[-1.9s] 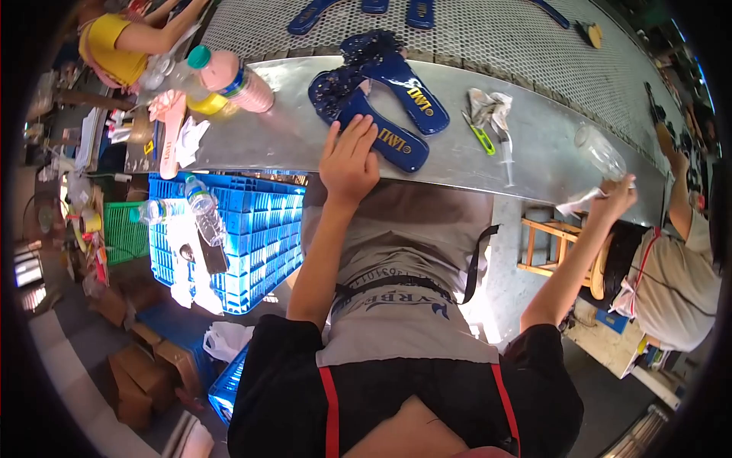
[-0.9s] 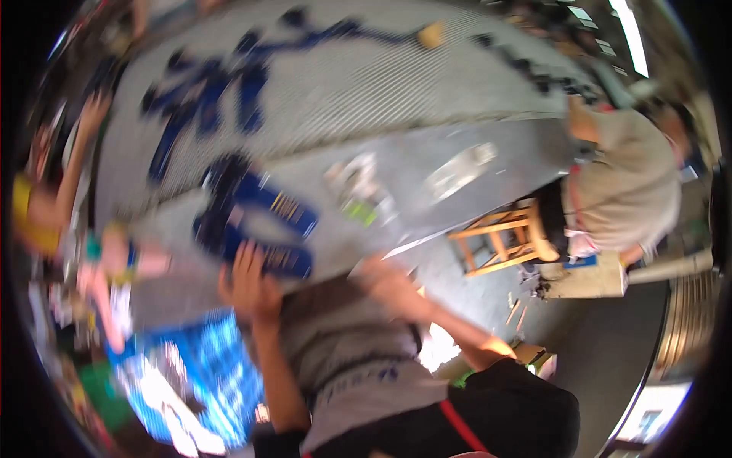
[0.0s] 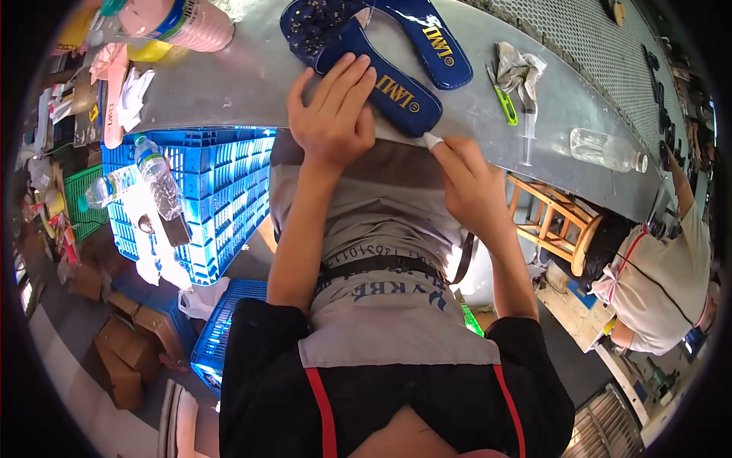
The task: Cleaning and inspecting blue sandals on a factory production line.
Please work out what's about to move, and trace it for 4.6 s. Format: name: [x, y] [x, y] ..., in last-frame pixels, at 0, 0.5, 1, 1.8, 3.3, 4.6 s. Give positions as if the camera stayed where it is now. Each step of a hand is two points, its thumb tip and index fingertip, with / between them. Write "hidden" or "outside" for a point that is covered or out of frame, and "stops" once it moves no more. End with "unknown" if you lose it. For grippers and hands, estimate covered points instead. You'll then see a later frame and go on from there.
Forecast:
blue flower sandal: [364, 72] [368, 70] [367, 69] [368, 74] [354, 61] [352, 72]
blue flower sandal: [421, 29] [421, 29] [421, 29] [421, 29] [421, 16] [395, 124]
white wiping cloth: [432, 141] [415, 123] [417, 119] [423, 130] [485, 123] [495, 100]
left hand: [354, 99]/[372, 75] [356, 96]/[374, 72] [360, 95]/[376, 73] [359, 100]/[376, 77] [419, 23]/outside [388, 123]/[381, 108]
right hand: [447, 165]/[436, 144] [437, 152]/[420, 129] [446, 146]/[427, 126] [447, 153]/[422, 131] [491, 127]/[488, 123] [498, 108]/[496, 94]

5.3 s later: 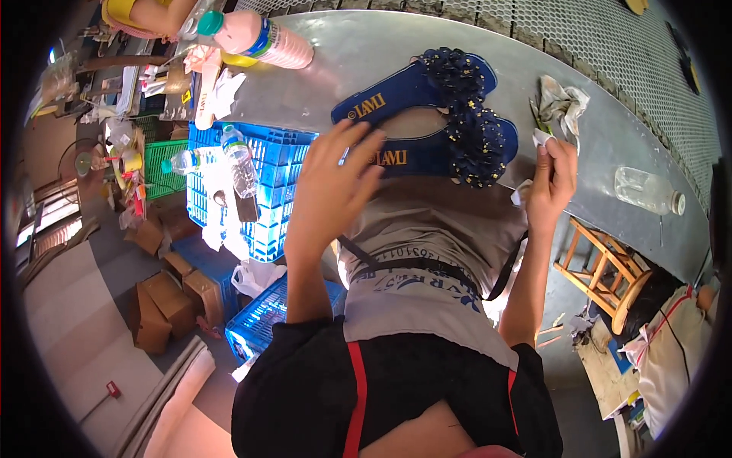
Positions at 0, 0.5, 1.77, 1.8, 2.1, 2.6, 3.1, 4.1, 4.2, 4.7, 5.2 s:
blue flower sandal: [416, 88] [416, 88] [415, 93] [414, 95] [414, 99] [419, 106] [418, 104] [414, 99] [416, 99] [420, 92] [416, 90]
white wiping cloth: [542, 139] [551, 135] [497, 73] [493, 72] [490, 73] [498, 98] [485, 89] [491, 78] [495, 83] [492, 94] [492, 78]
left hand: [379, 172]/[380, 138] [367, 187]/[334, 133] [441, 132]/[436, 108] [439, 132]/[434, 111] [444, 143]/[434, 116] [453, 156]/[440, 116] [454, 152]/[440, 117] [448, 151]/[440, 113] [451, 151]/[443, 114] [440, 142]/[440, 104] [428, 143]/[437, 104]
right hand: [542, 148]/[542, 138] [550, 144]/[551, 135] [510, 110]/[499, 79] [508, 105]/[496, 73] [498, 114]/[491, 78] [503, 134]/[495, 99] [498, 125]/[486, 93] [498, 113]/[488, 84] [506, 119]/[495, 87] [497, 130]/[490, 104] [494, 113]/[491, 89]

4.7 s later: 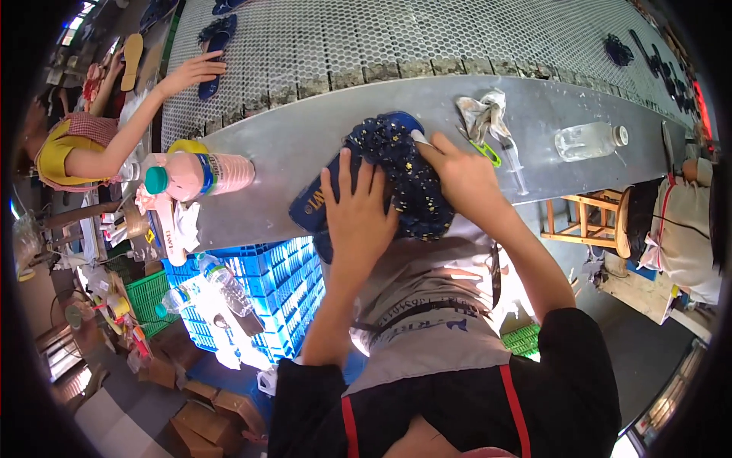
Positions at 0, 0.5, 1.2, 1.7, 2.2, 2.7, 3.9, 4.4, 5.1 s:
white wiping cloth: [419, 137] [413, 123] [412, 110] [423, 134] [623, 169] [603, 140] [603, 139] [456, 171] [438, 168]
left hand: [392, 202]/[378, 169] [382, 207]/[376, 170] [388, 206]/[379, 170] [387, 203]/[375, 179] [382, 214]/[380, 195] [374, 212]/[370, 192] [392, 214]/[387, 193] [383, 202]/[384, 183] [384, 208]/[379, 198]
right hand: [436, 167]/[420, 147] [427, 153]/[416, 133] [433, 148]/[413, 122] [443, 172]/[424, 140] [604, 177]/[620, 164] [592, 139]/[605, 135] [590, 152]/[601, 141] [465, 204]/[458, 172] [445, 198]/[438, 175]

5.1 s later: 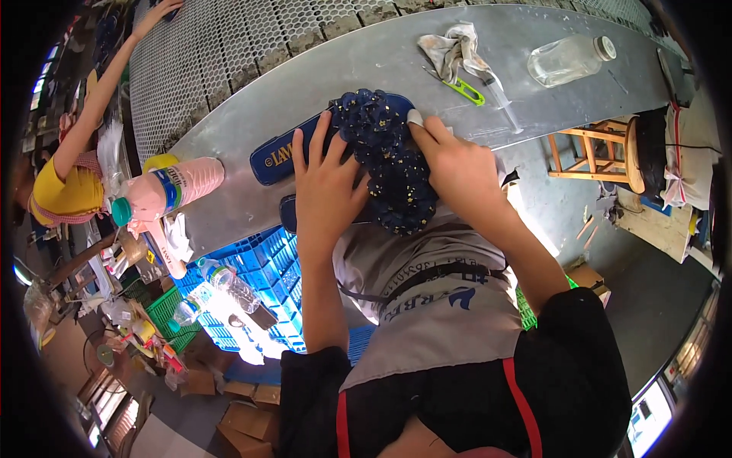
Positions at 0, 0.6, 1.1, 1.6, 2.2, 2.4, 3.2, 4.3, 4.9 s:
blue flower sandal: [335, 135] [332, 135] [333, 135] [334, 136] [331, 136] [330, 136] [332, 133] [326, 123] [326, 123]
white wiping cloth: [414, 118] [408, 103] [417, 107] [428, 117] [414, 105] [410, 104] [413, 106] [359, 70] [493, 128]
pink bottle with green cap: [169, 189] [169, 189] [169, 189] [169, 189] [169, 189] [169, 189] [169, 189] [169, 189] [149, 244]
blue flower sandal: hidden hidden hidden hidden hidden hidden [246, 97] [231, 72] [338, 48]
right hand: [428, 150]/[416, 126] [426, 146]/[415, 121] [435, 155]/[418, 115] [441, 156]/[423, 116] [428, 144]/[415, 116] [430, 146]/[416, 120] [436, 150]/[414, 115] [299, 16]/[309, 12] [486, 39]/[478, 39]

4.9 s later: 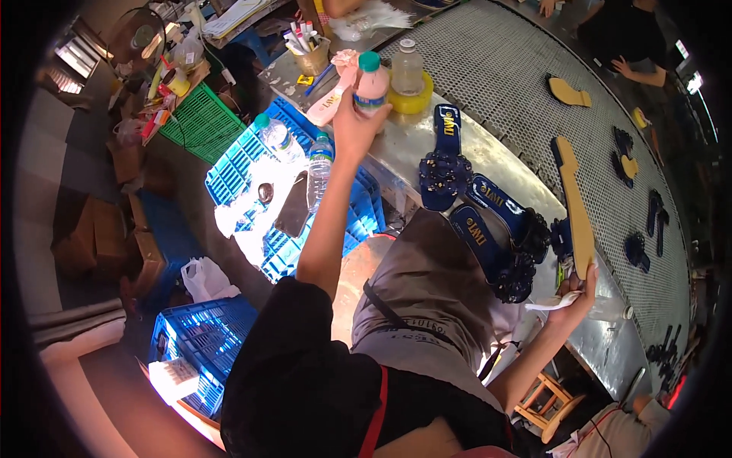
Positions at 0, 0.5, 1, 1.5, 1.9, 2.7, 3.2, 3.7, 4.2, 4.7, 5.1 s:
white wiping cloth: [556, 302] [542, 319] [536, 328] [544, 370] [517, 418] [543, 284] [531, 265] [533, 255] [543, 256] [585, 341] [588, 340]
pink bottle with green cap: [369, 85] [385, 91] stops
blue flower sandal: [574, 208] [559, 226] [557, 240] [592, 288] [581, 363] [450, 327] stops
blue flower sandal: [445, 157] [445, 157] [445, 157] [453, 164] [448, 336] [454, 306] stops
left hand: [390, 106]/[359, 79] [403, 106]/[376, 83] [386, 127]/[354, 105] [438, 203]/[463, 174] [418, 328]/[433, 337] [510, 259]/[523, 257] [513, 250]/[528, 235] [515, 248]/[527, 234] [518, 246]/[529, 233] [514, 240]/[526, 227] [516, 240]/[525, 228]
right hand: [595, 266]/[592, 263] [580, 285]/[580, 279] [576, 297]/[577, 290] [584, 349]/[588, 338] [562, 408]/[571, 396] [534, 295]/[540, 281] [521, 292]/[530, 269] [524, 276]/[531, 262] [531, 277]/[540, 258] [621, 327]/[622, 328] [627, 330]/[627, 333]

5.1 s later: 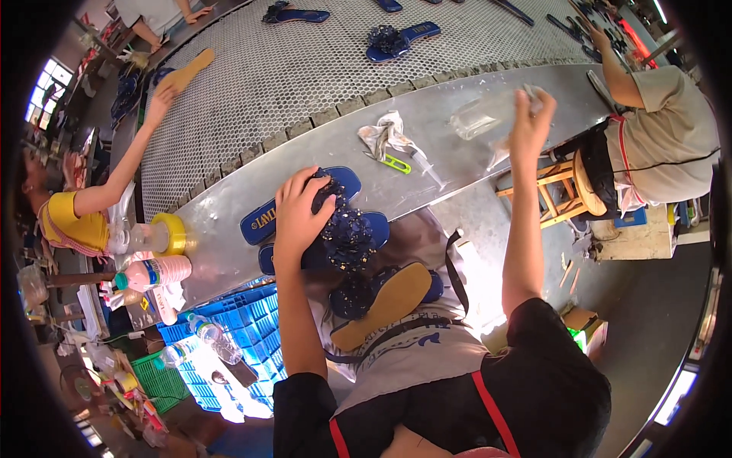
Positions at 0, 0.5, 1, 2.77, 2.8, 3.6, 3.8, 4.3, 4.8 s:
white wiping cloth: [503, 149] [510, 150] [510, 165] [366, 179] [363, 177] [359, 178] [363, 180] [354, 172] [376, 190]
clear glass bottle: [485, 114] [494, 111] [469, 116] stops
right hand: [522, 91]/[528, 91] [528, 92]/[533, 96] [458, 121]/[463, 102] [380, 204]/[366, 182] [379, 204]/[365, 181] [372, 202]/[364, 186] [374, 201]/[365, 187] [370, 194]/[360, 179] [395, 214]/[377, 193]

